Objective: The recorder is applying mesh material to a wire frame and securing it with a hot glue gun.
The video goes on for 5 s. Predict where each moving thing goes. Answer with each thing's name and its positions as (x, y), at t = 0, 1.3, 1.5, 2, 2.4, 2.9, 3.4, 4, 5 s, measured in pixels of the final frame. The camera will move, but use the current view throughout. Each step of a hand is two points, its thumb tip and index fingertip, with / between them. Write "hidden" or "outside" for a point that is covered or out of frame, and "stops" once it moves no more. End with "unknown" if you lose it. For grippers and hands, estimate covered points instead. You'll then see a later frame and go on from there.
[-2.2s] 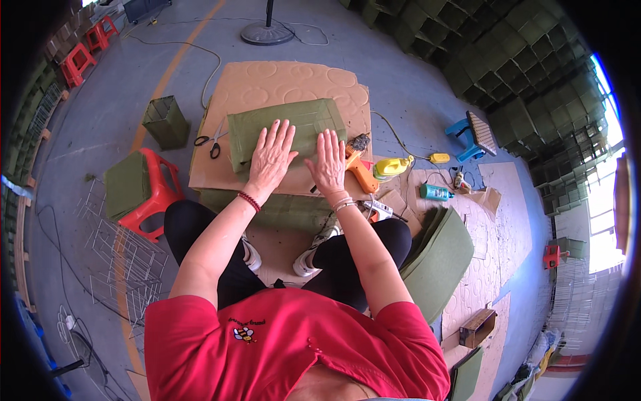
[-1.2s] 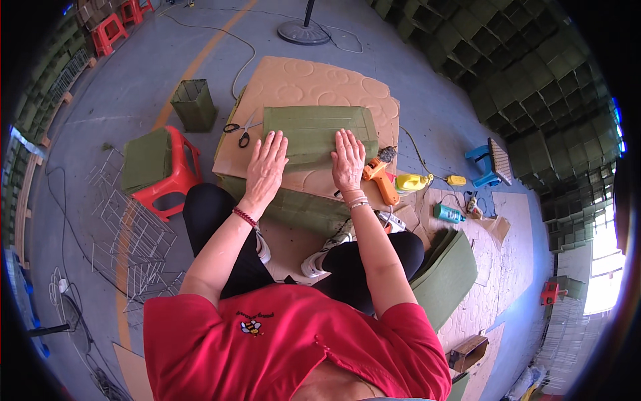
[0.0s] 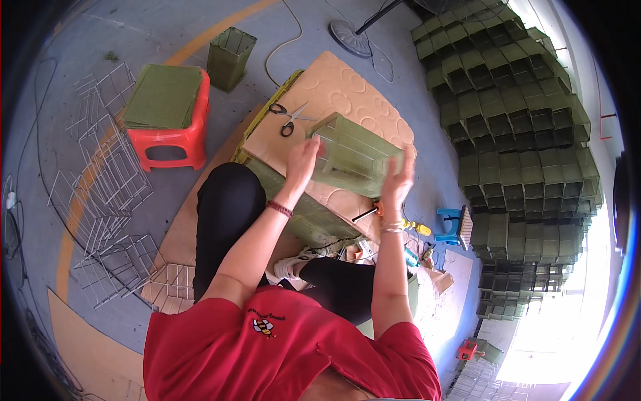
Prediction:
wire frame wrapped in green mesh: (356, 155) (345, 162) (349, 161) (360, 153) (364, 158) (351, 170) (349, 175) (346, 176) (342, 172)
left hand: (318, 136)/(323, 150) (317, 108)/(315, 113) (320, 105)/(317, 110) (285, 96)/(287, 100) (301, 101)/(301, 102) (312, 114)/(308, 120) (307, 140)/(300, 141) (299, 142)/(290, 144) (298, 135)/(295, 134)
right hand: (388, 162)/(403, 149) (391, 179)/(384, 178) (390, 181)/(387, 182) (381, 194)/(388, 201) (383, 204)/(387, 207) (385, 208)/(373, 204) (385, 214)/(378, 204) (378, 211)/(374, 205) (381, 201)/(376, 194)

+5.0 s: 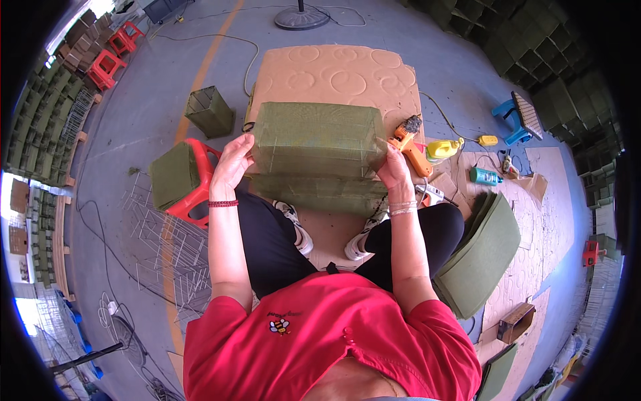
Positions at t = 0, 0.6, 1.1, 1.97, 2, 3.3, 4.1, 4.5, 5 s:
wire frame wrapped in green mesh: (319, 140) (320, 143) (329, 132) (334, 106) (335, 104) (323, 121) (331, 158) (334, 96) (319, 105)
left hand: (256, 140)/(255, 141) (262, 153)/(256, 155) (275, 140)/(268, 151) (349, 141)/(336, 144) (348, 143)/(335, 146) (270, 179)/(271, 179) (260, 131)/(264, 140) (282, 73)/(273, 84) (369, 94)/(356, 96)
right hand: (383, 141)/(374, 137) (388, 139)/(379, 135) (394, 142)/(390, 139) (409, 136)/(399, 125) (412, 134)/(402, 122) (333, 157)/(354, 157) (394, 144)/(389, 141) (393, 127)/(390, 121) (368, 151)/(362, 148)

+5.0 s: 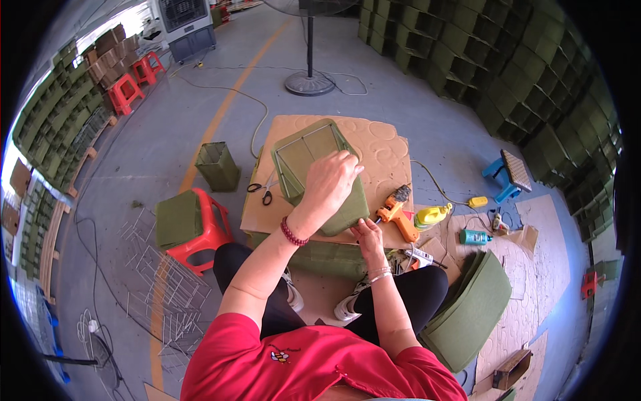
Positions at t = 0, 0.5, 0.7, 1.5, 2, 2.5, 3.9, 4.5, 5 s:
wire frame wrapped in green mesh: (319, 175) (335, 173) (336, 174) (336, 178) (336, 179) (337, 179) (333, 175) (330, 178) (318, 167)
left hand: (361, 169)/(350, 171) (370, 198)/(363, 196) (371, 197)/(363, 195) (298, 182)/(306, 164) (294, 179)/(300, 172) (300, 184)/(303, 175) (285, 219)/(286, 217) (301, 175)/(293, 183) (344, 162)/(338, 165)
right hand: (360, 219)/(355, 215) (344, 233)/(344, 243) (370, 212)/(369, 214) (368, 197)/(384, 170) (379, 187)/(385, 168) (374, 196)/(380, 177) (340, 161)/(345, 155) (389, 168)/(384, 167) (358, 203)/(353, 201)

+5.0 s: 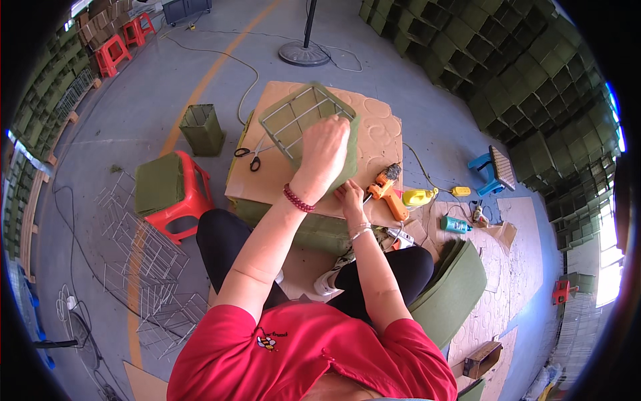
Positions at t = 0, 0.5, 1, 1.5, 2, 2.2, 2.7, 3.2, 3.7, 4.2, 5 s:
wire frame wrapped in green mesh: (312, 135) (341, 136) (337, 141) (337, 146) (344, 146) stops
orange hot glue gun: (387, 189) (387, 189) (387, 189) (387, 189) (387, 189) (387, 189) (387, 189) (390, 189) (391, 190) (389, 192) (441, 193)
left hand: (346, 132)/(340, 134) (363, 158)/(361, 155) (355, 165)/(350, 160) (353, 173)/(346, 167) (356, 178)/(355, 171) (343, 179)/(344, 173) (340, 179)/(342, 173) (341, 181)/(341, 174) (338, 185)/(341, 180) stops
right hand: (348, 177)/(342, 174) (332, 195)/(327, 190) (330, 189)/(326, 184) (337, 196)/(332, 200) (375, 179)/(380, 168) (369, 182)/(371, 175) (388, 197)/(390, 207) (373, 202)/(379, 207) (396, 201)/(402, 193) (396, 207)/(399, 193) (427, 207)/(430, 194)

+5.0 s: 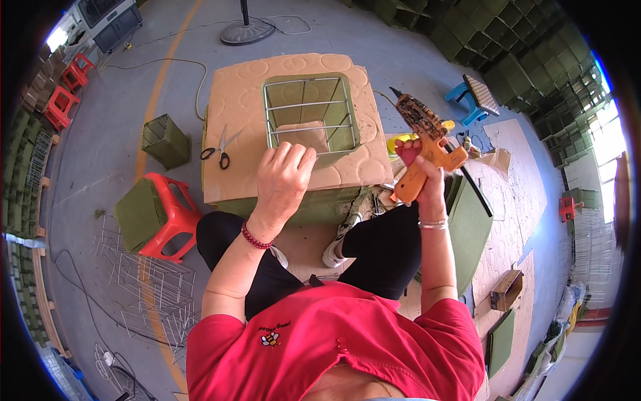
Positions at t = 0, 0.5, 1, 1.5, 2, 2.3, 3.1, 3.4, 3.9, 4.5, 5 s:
wire frame wrapped in green mesh: (311, 118) (307, 116) (303, 113) (287, 109) (289, 105) (289, 102) (291, 112) (295, 117) (315, 144) (320, 149) (324, 154)
orange hot glue gun: (430, 143) (383, 156) (384, 139) (375, 115) (360, 143) (351, 136) (354, 122) (380, 124) (380, 181) (380, 206) (375, 210)
left hand: (308, 164)/(309, 156) (297, 158)/(292, 150) (316, 159)/(315, 159) (338, 113)/(327, 117) (324, 144)/(315, 128) (324, 128)/(320, 127) (287, 142)/(278, 137) (301, 170)/(295, 167) (294, 207)/(296, 197) (288, 197)/(289, 185) (285, 200)/(290, 191)
right hand: (416, 158)/(416, 143) (365, 169)/(368, 153) (360, 152)/(362, 140) (344, 125)/(351, 105) (320, 156)/(333, 131) (316, 149)/(331, 127) (326, 129)/(335, 113) (359, 132)/(365, 120) (404, 207)/(382, 188) (387, 239)/(379, 226) (380, 248)/(374, 240)

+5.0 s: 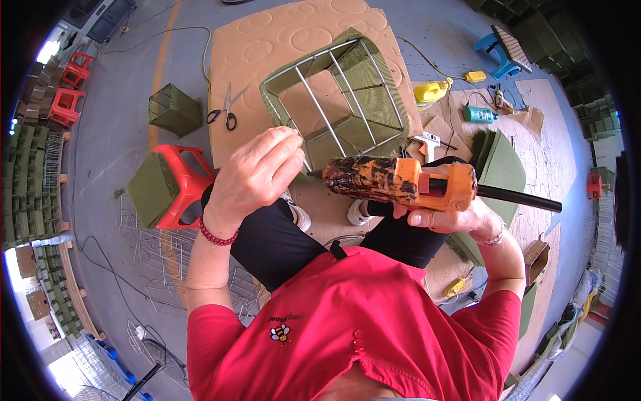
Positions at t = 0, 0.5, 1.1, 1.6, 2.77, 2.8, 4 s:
wire frame wrapped in green mesh: (335, 104) (335, 107) (333, 107) (335, 109) (338, 122) (337, 122) (337, 117)
orange hot glue gun: (403, 184) (403, 183) (399, 187) (397, 184) (393, 160) (393, 160) (396, 176)
left hand: (292, 163)/(296, 151) (285, 162)/(292, 149) (280, 154)/(288, 138) (278, 148)/(277, 139) (275, 146)/(289, 133) (274, 146)/(289, 132) (268, 140)/(282, 127)
right hand: (408, 223)/(401, 210) (404, 219)/(396, 199) (400, 226)/(389, 203) (397, 224)/(393, 204) (390, 198)/(385, 182) (390, 197)/(385, 181) (392, 212)/(389, 189)

